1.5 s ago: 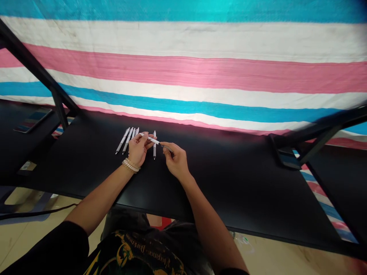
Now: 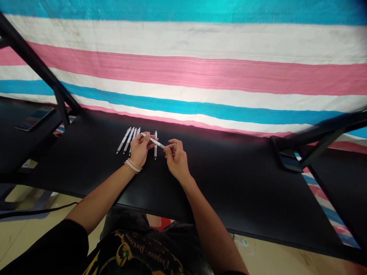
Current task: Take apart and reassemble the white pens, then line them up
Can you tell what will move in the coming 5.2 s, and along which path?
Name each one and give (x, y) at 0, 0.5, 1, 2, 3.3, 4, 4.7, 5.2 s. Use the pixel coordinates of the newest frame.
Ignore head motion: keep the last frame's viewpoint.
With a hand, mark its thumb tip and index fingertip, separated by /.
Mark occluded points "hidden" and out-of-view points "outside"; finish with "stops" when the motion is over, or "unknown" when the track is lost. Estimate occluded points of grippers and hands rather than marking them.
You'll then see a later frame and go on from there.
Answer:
white retractable pen: (155, 142) (143, 151) (141, 149) (141, 136) hidden hidden hidden hidden
left hand: (150, 133)/(150, 134) (136, 128)/(143, 133) (134, 129)/(140, 132) (151, 143)/(146, 136) (147, 132)/(147, 131) (146, 131)/(147, 133) stops
right hand: (168, 147)/(168, 143) (166, 146)/(169, 142) (165, 147)/(167, 144) (160, 156)/(159, 156) (164, 147)/(160, 147) (164, 148)/(162, 143) (164, 147)/(163, 144) (167, 148)/(162, 144)

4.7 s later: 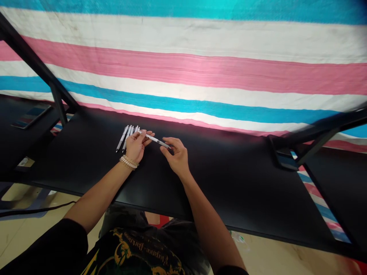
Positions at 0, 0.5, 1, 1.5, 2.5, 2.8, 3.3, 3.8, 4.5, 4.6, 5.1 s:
white retractable pen: (154, 140) (152, 138) (146, 134) (146, 134) (155, 140) (155, 141) (155, 141) (143, 148) (142, 145) (146, 143) (145, 134)
left hand: (146, 130)/(146, 132) (146, 130)/(146, 132) (140, 128)/(140, 129) (141, 128)/(141, 130) (148, 132)/(148, 133) (148, 131)/(147, 133) (149, 131)/(148, 133) (137, 127)/(143, 132) (137, 126)/(140, 131) (145, 131)/(144, 133) (151, 143)/(151, 131)
right hand: (163, 145)/(162, 142) (166, 146)/(161, 142) (173, 146)/(165, 138) (172, 146)/(164, 139) (165, 148)/(169, 136) (166, 147)/(170, 136) (166, 146)/(167, 141) (167, 144)/(170, 138) (164, 145)/(166, 141) (162, 147)/(164, 143) (158, 153)/(156, 153)

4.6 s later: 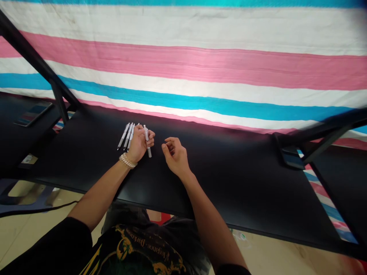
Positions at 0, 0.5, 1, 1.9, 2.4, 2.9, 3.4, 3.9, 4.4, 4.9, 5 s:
white retractable pen: hidden (140, 131) (149, 138) (167, 157) stops
white retractable pen: (147, 141) (147, 132) (151, 138) (172, 158) (172, 158) (172, 157) (172, 156) (172, 155) stops
white retractable pen: (124, 136) (124, 136) (136, 142) (160, 153) (156, 151) stops
white retractable pen: (128, 136) (128, 136) (140, 142) (162, 155) (159, 154) (160, 153) (157, 153) stops
white retractable pen: (131, 136) (131, 136) (145, 135) (165, 157) (162, 153) stops
white retractable pen: (137, 129) (137, 129) (146, 136) (166, 156) (165, 154) stops
left hand: (146, 129)/(146, 131) (153, 141)/(153, 129) (150, 142)/(141, 128) (161, 158)/(162, 147) (157, 157)/(161, 153) (154, 159)/(157, 152) (152, 158)/(156, 153) (160, 164)/(156, 154) stops
right hand: (164, 145)/(166, 141) (159, 151)/(157, 151) (161, 150)/(160, 147) (173, 157)/(173, 152) (173, 159)/(169, 156) (172, 159)/(169, 156) (171, 161)/(169, 158) (170, 160)/(169, 158) (169, 160)/(167, 151) (167, 160)/(164, 151) (167, 160)/(164, 151)

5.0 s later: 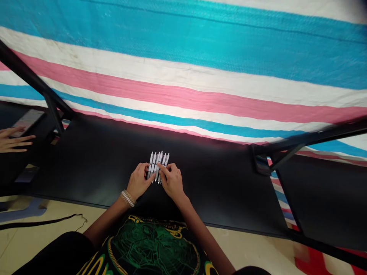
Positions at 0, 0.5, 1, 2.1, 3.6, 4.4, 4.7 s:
white retractable pen: (166, 164) (165, 167) (171, 169) (156, 171) (159, 172) (158, 172) (155, 171)
left hand: (154, 173)/(151, 166) (154, 173)/(151, 167) (150, 169)/(149, 167) (147, 162)/(151, 164) (150, 162)/(152, 164) (149, 163)/(151, 165) (146, 162)/(147, 164)
right hand: (161, 171)/(159, 163) (163, 172)/(164, 162) (166, 174)/(165, 173) (166, 174)/(163, 181) (164, 176)/(163, 167) (163, 176)/(163, 167) (163, 176)/(167, 164)

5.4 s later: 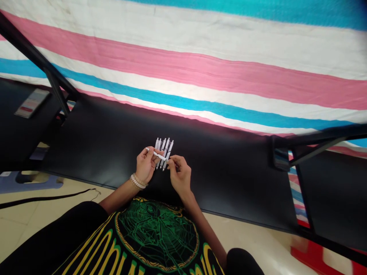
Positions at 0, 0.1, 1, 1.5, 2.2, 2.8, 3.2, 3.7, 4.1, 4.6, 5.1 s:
white retractable pen: (168, 154) (168, 154) (168, 154) (168, 154) (168, 154) (169, 153) (170, 155) (162, 162) (157, 153) stops
white retractable pen: (162, 157) (162, 158) (153, 164) (151, 165) (184, 154) stops
left hand: (153, 148)/(154, 150) (154, 148)/(154, 150) (148, 144)/(152, 149) (144, 144)/(147, 145) (158, 153)/(158, 146) (148, 149)/(148, 147) (150, 151)/(152, 149) (158, 147)/(161, 145) (150, 146)/(152, 145) (146, 147)/(147, 147) (146, 147)/(147, 147)
right hand: (169, 161)/(171, 157) (169, 161)/(170, 157) (168, 166)/(169, 161) (173, 164)/(174, 161) (180, 161)/(179, 158) (167, 164)/(167, 160) (166, 166)/(164, 168) (166, 172)/(167, 173) (169, 159)/(165, 158) (167, 160)/(165, 156) (166, 160)/(164, 156)

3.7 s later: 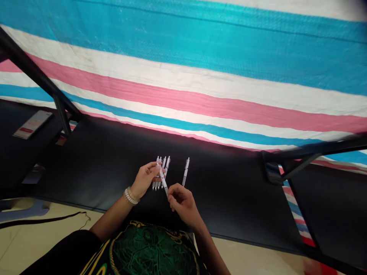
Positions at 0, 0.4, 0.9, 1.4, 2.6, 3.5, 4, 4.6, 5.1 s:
white retractable pen: (164, 182) (158, 172) (157, 173) (157, 173) (154, 171) (156, 174) stops
left hand: (160, 167)/(162, 164) (152, 165)/(152, 164) (147, 166)/(148, 166) stops
right hand: (168, 193)/(169, 194) (171, 179)/(166, 177) (168, 180)/(166, 175) (167, 180)/(166, 175) (174, 181)/(167, 175) (167, 181)/(163, 171) (167, 180)/(165, 173) (168, 180)/(171, 172) (169, 181)/(170, 173)

